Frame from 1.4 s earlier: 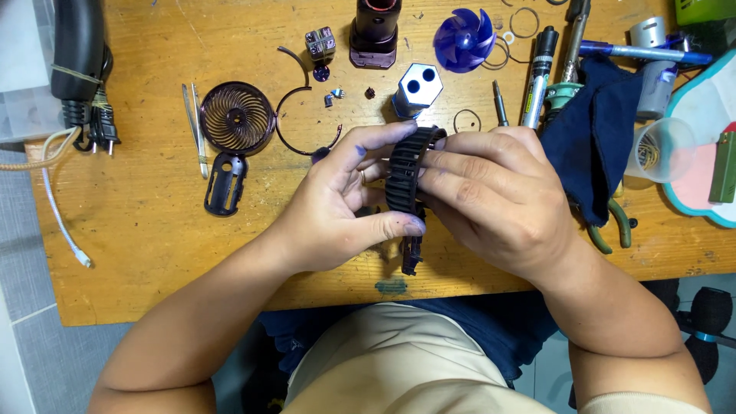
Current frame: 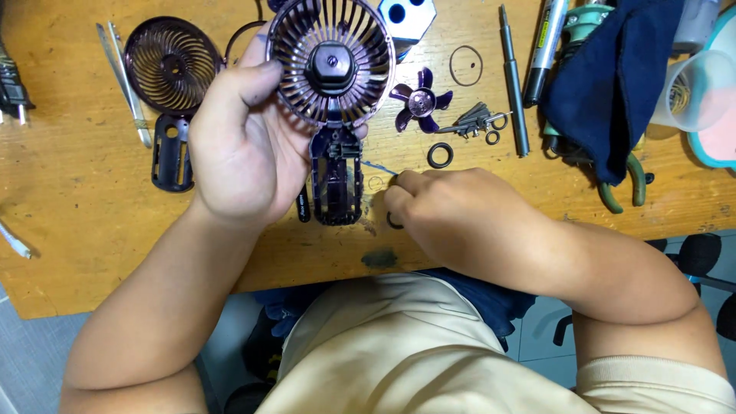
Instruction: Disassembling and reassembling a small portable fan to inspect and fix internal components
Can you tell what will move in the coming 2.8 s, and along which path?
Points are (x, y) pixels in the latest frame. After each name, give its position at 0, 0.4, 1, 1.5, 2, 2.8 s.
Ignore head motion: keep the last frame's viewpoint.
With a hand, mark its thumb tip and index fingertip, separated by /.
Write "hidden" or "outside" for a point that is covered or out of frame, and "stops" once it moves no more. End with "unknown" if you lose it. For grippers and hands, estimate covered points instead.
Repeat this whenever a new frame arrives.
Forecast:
dark purple fan housing with handle: (332, 94) (344, 99) (384, 147) (383, 152) (378, 158) (382, 158)
black rubber ring: (397, 219) (459, 124) (425, 129) (402, 147) (397, 153) (384, 157)
left hand: (273, 68)/(310, 29) (289, 78)/outside (388, 161)/(376, 53) (408, 175)/(398, 60) (406, 172)/(404, 71) (400, 180)/(396, 89)
right hand: (429, 210)/(409, 206) (475, 134)/(476, 126) (441, 116)/(431, 104) (417, 138)/(417, 126) (411, 146)/(409, 134) (397, 165)/(392, 142)

